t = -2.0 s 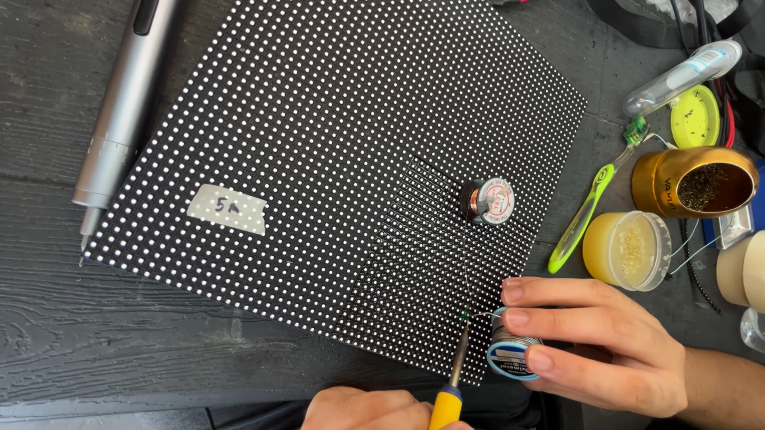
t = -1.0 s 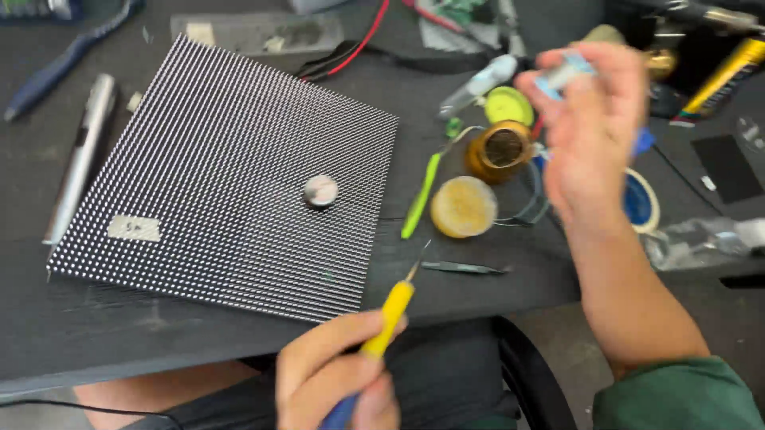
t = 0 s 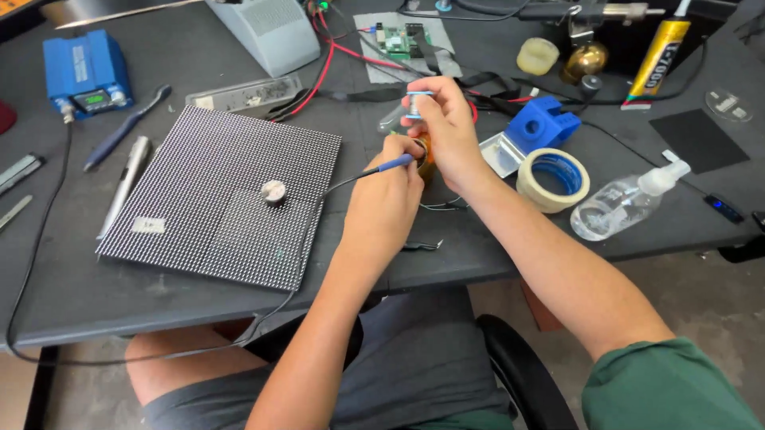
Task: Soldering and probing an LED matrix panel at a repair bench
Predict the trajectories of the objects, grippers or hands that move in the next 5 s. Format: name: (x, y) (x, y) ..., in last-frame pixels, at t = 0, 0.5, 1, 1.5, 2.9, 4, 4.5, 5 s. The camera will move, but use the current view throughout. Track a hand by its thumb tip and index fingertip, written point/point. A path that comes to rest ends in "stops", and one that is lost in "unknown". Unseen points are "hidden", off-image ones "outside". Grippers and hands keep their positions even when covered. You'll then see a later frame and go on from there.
yellow and blue soldering iron: (414, 159) (152, 265) (44, 324) (44, 303) (207, 262) (227, 279) (258, 299) (248, 286)
blue spool of solder wire: (420, 105) (379, 175) (344, 189) stops
black curved tweezers: (416, 246) (416, 246) (416, 246) (414, 244) (381, 255) stops
left hand: (409, 168)/(413, 156) (79, 294)/(104, 280) outside outside/(1, 330) (204, 264)/(217, 263) (233, 271)/(229, 287) (261, 296)/(248, 314) (251, 276)/(234, 311)
right hand: (420, 102)/(412, 93) (355, 188)/(351, 159) (312, 209)/(304, 197) (358, 262)/(360, 252) (261, 221)/(259, 220) stops

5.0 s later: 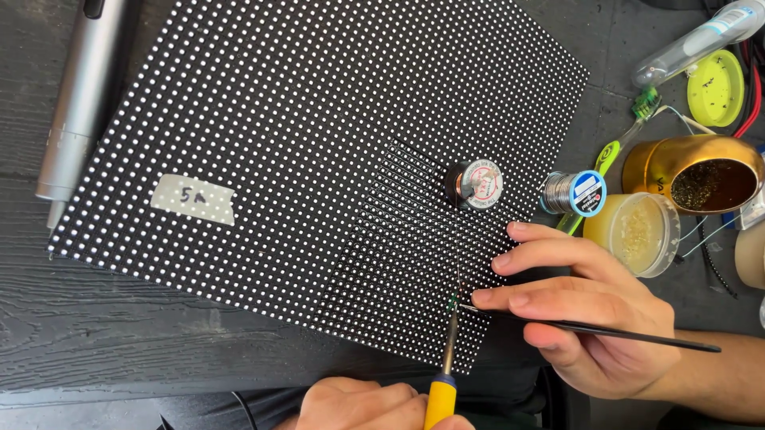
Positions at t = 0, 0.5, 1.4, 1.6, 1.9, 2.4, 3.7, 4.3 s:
yellow and blue soldering iron: (440, 404) (440, 400) (440, 400) (434, 402) (430, 401) stops
black curved tweezers: (589, 328) (586, 330) (582, 329) (584, 337) (580, 349) (577, 353) (569, 353) (579, 347)
left hand: (462, 403)/outside (464, 405)/outside (460, 406)/outside (450, 399)/outside (453, 408)/outside (437, 411)/outside (444, 413)/outside (449, 411)/outside
right hand: (545, 331)/(524, 303) (539, 334)/(520, 307) (536, 333)/(516, 306) (540, 343)/(517, 307) (538, 354)/(513, 314) (527, 348)/(508, 310) (521, 344)/(503, 309) (533, 347)/(510, 306)

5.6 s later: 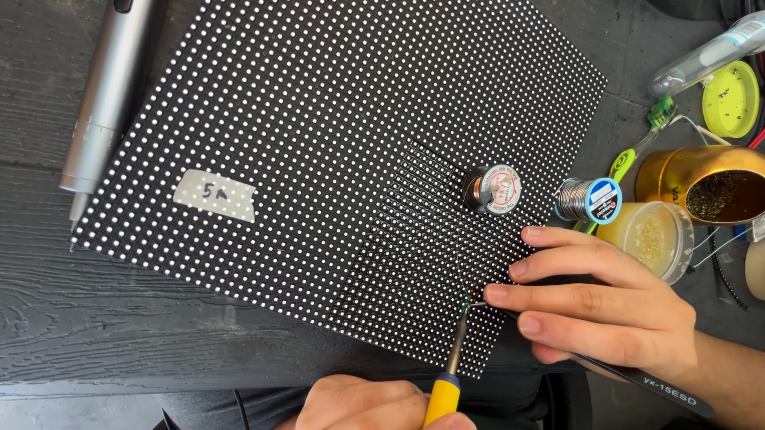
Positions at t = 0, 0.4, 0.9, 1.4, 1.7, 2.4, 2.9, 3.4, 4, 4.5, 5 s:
black curved tweezers: (595, 361) (594, 358) (589, 355) (593, 350) (594, 342) (591, 345) (592, 325) (593, 320) (596, 319) (596, 344) (586, 353)
left hand: (464, 408)/outside (461, 419)/outside (458, 421)/outside (448, 416)/outside (456, 414)/outside (445, 422)/outside (464, 405)/outside (442, 422)/outside (422, 416)/(457, 413) (434, 420)/outside (430, 428)/outside
right hand: (540, 353)/(524, 314) (544, 353)/(521, 313) (545, 356)/(522, 316) (551, 351)/(525, 318) (554, 346)/(527, 315) (548, 346)/(523, 314) (549, 332)/(527, 300) (553, 325)/(527, 297) (555, 324)/(529, 296) (554, 347)/(531, 313) (542, 351)/(522, 316)

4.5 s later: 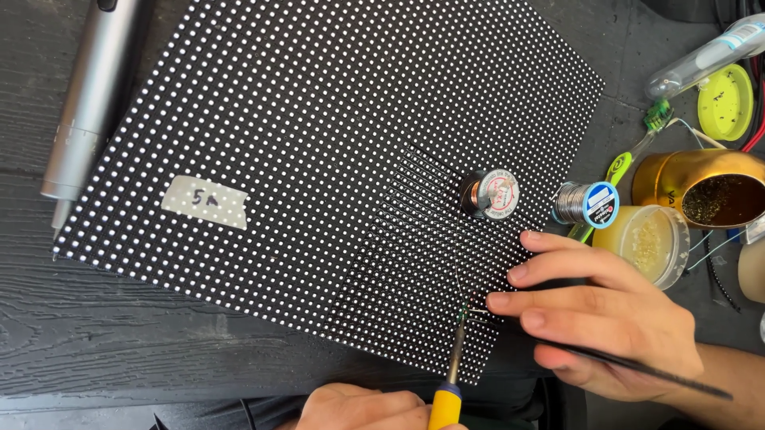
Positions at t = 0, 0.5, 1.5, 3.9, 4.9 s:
black curved tweezers: (599, 354) (589, 362) (583, 364) (597, 351) (599, 349)
left hand: (434, 427)/outside outside outside outside/(457, 426) (446, 425)/(472, 420)
right hand: (557, 356)/(533, 321) (545, 360)/(524, 324) (541, 361)/(518, 327) (557, 354)/(528, 324) (560, 353)/(532, 322)

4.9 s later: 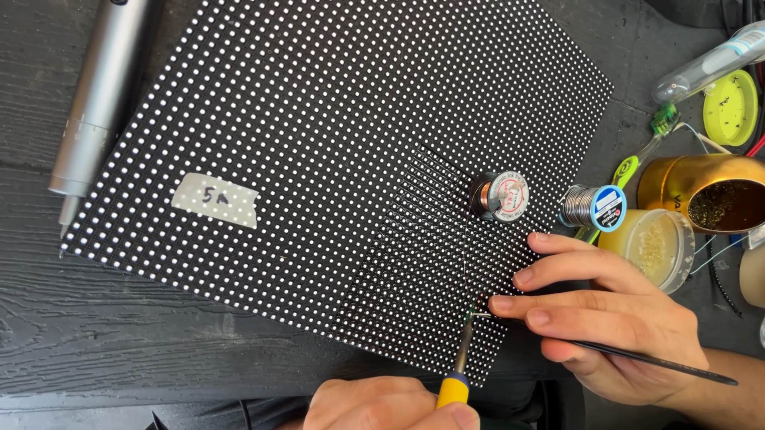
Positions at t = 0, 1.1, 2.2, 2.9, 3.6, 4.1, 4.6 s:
left hand: (450, 422)/(477, 417) (454, 404)/(477, 418) (457, 401)/(481, 416) (455, 406)/(479, 415) outside/(469, 422) outside/(469, 420) (434, 419)/(455, 415)

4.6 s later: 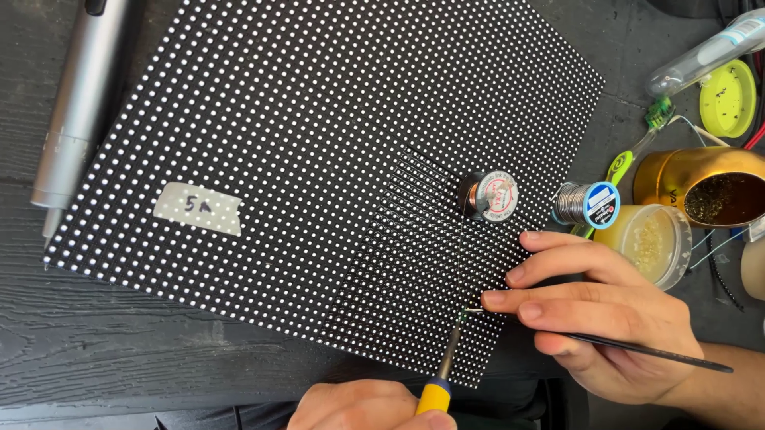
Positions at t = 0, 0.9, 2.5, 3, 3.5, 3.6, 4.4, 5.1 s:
yellow and blue soldering iron: (433, 403) (440, 403) hidden (449, 394) (448, 394) (448, 394) (448, 389) (446, 397)

